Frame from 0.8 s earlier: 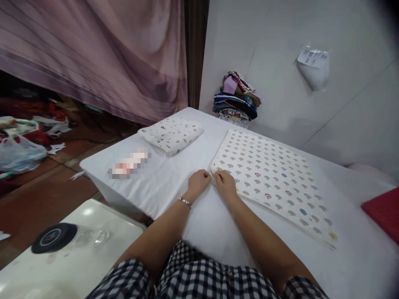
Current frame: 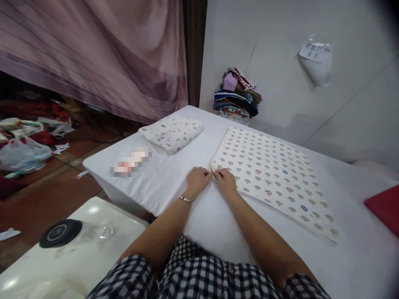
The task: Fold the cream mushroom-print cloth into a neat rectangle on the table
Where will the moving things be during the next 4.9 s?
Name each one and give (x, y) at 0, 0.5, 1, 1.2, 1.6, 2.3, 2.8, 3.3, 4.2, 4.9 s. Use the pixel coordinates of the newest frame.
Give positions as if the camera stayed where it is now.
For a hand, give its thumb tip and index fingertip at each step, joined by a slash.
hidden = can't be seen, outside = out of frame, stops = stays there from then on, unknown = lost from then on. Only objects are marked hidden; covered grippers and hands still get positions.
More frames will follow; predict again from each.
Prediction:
left hand: (211, 172)/(209, 177) (210, 173)/(210, 177) (212, 174)/(212, 178) (210, 175)/(211, 178) (211, 171)/(210, 179) (212, 171)/(209, 177) (232, 188)/(233, 186) (234, 182)/(233, 184) (246, 189)/(246, 191) (247, 189)/(245, 190)
right hand: (217, 172)/(214, 174) (214, 177)/(212, 174) (218, 173)/(214, 173) (220, 172)/(216, 172) (215, 176)/(212, 174) (239, 187)/(235, 183) (263, 198)/(257, 195) stops

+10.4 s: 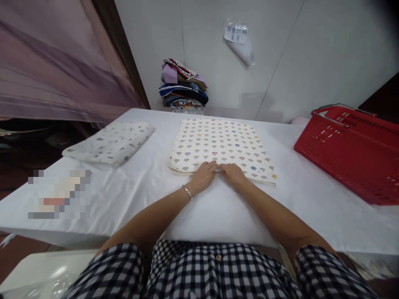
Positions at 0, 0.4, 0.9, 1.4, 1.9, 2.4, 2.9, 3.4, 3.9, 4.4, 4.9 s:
left hand: (214, 172)/(217, 172) (212, 175)/(214, 177) (214, 176)/(215, 175) (200, 175)/(202, 176) (198, 177)/(201, 179) (212, 175)/(216, 173) (216, 173)/(219, 174) (217, 173)/(219, 174) (216, 174)/(218, 173) (217, 174)/(218, 174) (222, 180)/(222, 180)
right hand: (223, 171)/(220, 168) (222, 174)/(220, 174) (222, 174)/(220, 173) (223, 175)/(218, 171) (222, 176)/(217, 175) (223, 176)/(217, 175) (242, 178)/(237, 174) (275, 178)/(277, 184) (273, 177)/(277, 182) (269, 178)/(275, 184) (277, 179)/(281, 180)

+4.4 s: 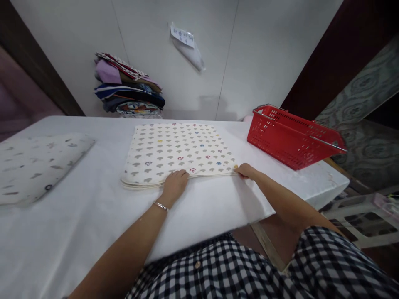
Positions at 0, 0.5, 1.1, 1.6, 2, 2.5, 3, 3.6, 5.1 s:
left hand: (186, 178)/(188, 178) (192, 183)/(193, 183) (190, 174)/(189, 173) (186, 168)/(186, 170) (187, 170)/(186, 173) (186, 170)/(186, 173) (185, 170)/(184, 173) (187, 172)/(186, 175) (188, 185)/(192, 180)
right hand: (234, 170)/(239, 174) (240, 169)/(243, 169) (233, 155)/(235, 157) (223, 149)/(222, 149) (216, 161)/(212, 161) (215, 157)/(214, 158) (214, 158)/(213, 159) (216, 159)/(214, 160) (234, 165)/(231, 158)

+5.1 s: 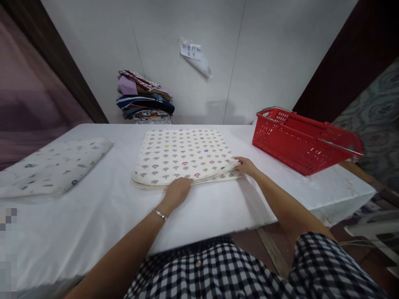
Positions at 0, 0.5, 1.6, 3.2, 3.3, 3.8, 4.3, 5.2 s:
cream mushroom-print cloth: (184, 155) (184, 155) (185, 155) (186, 147) (186, 148) (183, 148) stops
left hand: (188, 186)/(193, 181) (190, 185)/(194, 183) (185, 186)/(192, 181) (174, 151)/(177, 152) (174, 153)/(177, 153) (183, 150)/(183, 151) (194, 147)/(195, 150) (196, 149)/(195, 151)
right hand: (236, 167)/(233, 161) (245, 176)/(241, 170) (241, 172)/(244, 170) (222, 146)/(223, 145) (220, 147)/(223, 146) (222, 142)/(223, 144) (217, 145)/(214, 145) (214, 146)/(214, 148)

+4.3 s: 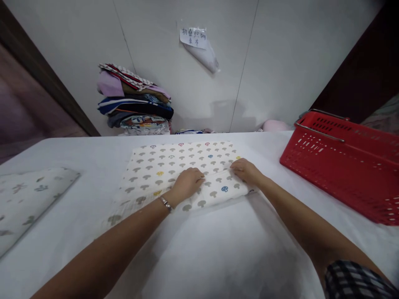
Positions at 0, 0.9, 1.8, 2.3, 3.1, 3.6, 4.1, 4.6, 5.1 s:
cream mushroom-print cloth: (186, 176) (185, 177) (184, 177) (183, 175) (184, 176) (184, 176) (186, 181) (192, 204) (193, 205)
left hand: (203, 179)/(204, 182) (205, 178)/(204, 182) (205, 179)/(204, 183) (203, 177)/(203, 179) (204, 176)/(201, 179) (205, 175)/(203, 181) (217, 194)/(213, 199) (226, 260)/(226, 255) (227, 263)/(226, 259)
right hand: (235, 170)/(230, 169) (231, 171)/(231, 173) (232, 172)/(230, 175) (230, 169)/(228, 169) (232, 167)/(235, 160) (234, 164)/(236, 164) (262, 177)/(262, 173) (285, 240)/(274, 233) (284, 249)/(276, 247)

